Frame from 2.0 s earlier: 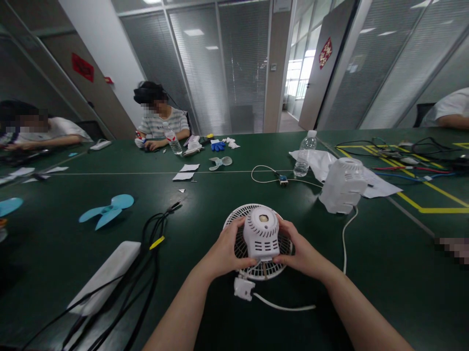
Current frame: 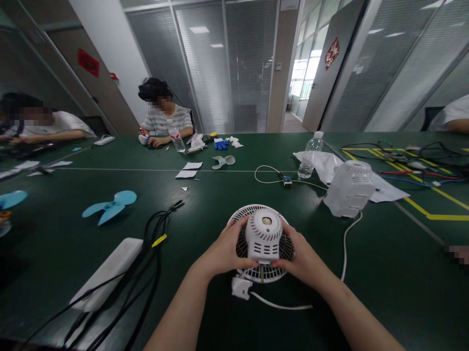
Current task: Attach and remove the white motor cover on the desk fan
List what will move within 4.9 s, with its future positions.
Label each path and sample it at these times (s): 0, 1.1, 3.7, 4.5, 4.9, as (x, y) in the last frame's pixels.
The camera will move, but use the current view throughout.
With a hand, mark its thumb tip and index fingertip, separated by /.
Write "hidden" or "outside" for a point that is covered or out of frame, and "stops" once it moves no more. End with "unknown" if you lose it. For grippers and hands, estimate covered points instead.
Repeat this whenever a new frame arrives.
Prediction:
white desk fan body with grille: (259, 249) (257, 267) (437, 289) stops
white vented motor cover: (264, 235) (265, 233) hidden (268, 171) (260, 170)
white vented motor cover: (353, 179) (353, 179) hidden (265, 195) (256, 194)
stack of white motor covers: (345, 200) (345, 200) hidden (264, 210) (255, 210)
left hand: (254, 264)/(250, 217) (217, 213)/(216, 210) stops

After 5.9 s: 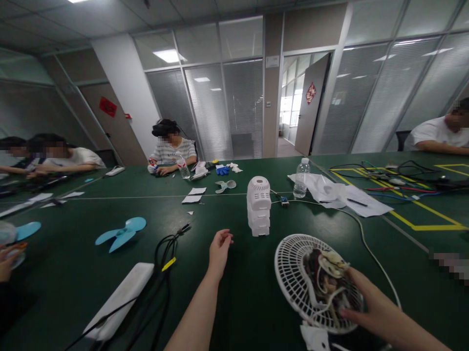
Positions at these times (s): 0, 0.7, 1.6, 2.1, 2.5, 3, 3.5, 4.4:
white desk fan body with grille: (318, 282) (258, 269) (259, 260) (259, 260) (259, 266) (258, 270) (275, 305) (278, 306)
white vented motor cover: (259, 192) (259, 192) (256, 189) (259, 179) (268, 234) (261, 247) (264, 248) (265, 247)
left hand: (230, 235)/(229, 230) (243, 245)/(244, 237) (241, 236)/(240, 231) (241, 236)/(240, 231) (240, 236)/(237, 230) (239, 235)/(235, 229) (253, 267)/(242, 245) (269, 285)/(255, 233)
right hand: (344, 304)/(337, 261) (291, 290)/(280, 260) (260, 198)/(257, 179) (265, 190)/(265, 169) (281, 253)/(272, 221) (274, 266)/(264, 238) (270, 274)/(267, 240) (275, 279)/(279, 230)

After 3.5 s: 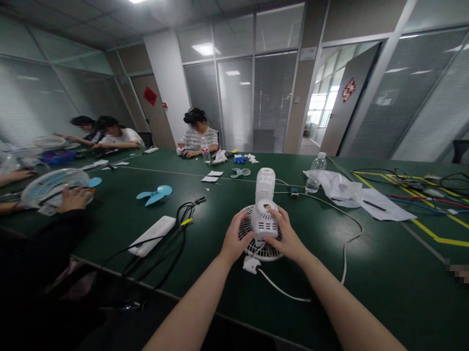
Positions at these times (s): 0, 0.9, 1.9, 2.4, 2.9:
left hand: (253, 228)/(246, 211) (264, 244)/(259, 204) (261, 239)/(259, 205) stops
right hand: (266, 235)/(268, 208) (269, 240)/(281, 205) stops

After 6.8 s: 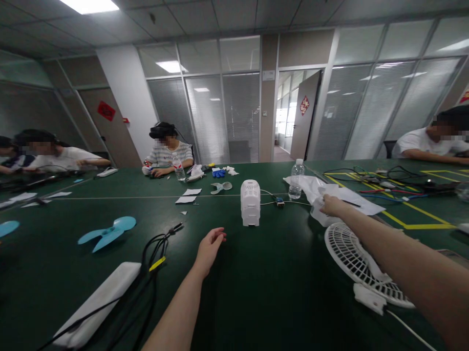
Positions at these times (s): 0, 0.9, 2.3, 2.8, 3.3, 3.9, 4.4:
white desk fan body with grille: (370, 263) (367, 260) (262, 258) (254, 255) stops
white vented motor cover: (251, 195) (251, 195) (251, 195) (251, 195) (248, 195) (254, 184) (264, 228)
left hand: (224, 233)/(224, 228) (226, 237)/(226, 232) (233, 244)/(235, 235) (233, 242)/(232, 230) (238, 251)/(237, 230) stops

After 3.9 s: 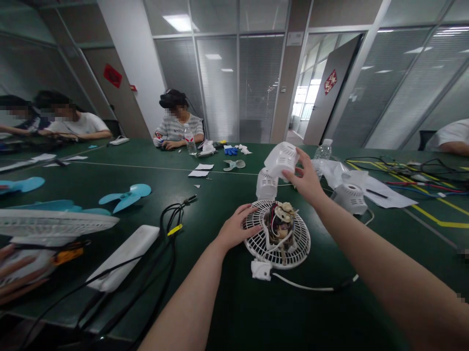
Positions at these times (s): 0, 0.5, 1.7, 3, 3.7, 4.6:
white desk fan body with grille: (276, 234) (278, 237) (284, 240) stops
white vented motor cover: (281, 161) (291, 208) (282, 219) stops
left hand: (260, 228)/(258, 208) (261, 227)/(258, 208) (277, 244)/(269, 208) stops
right hand: (284, 171)/(296, 148) (299, 228)/(315, 196) (293, 242)/(297, 208) (295, 242)/(299, 201) (297, 247)/(299, 202) (301, 244)/(300, 201)

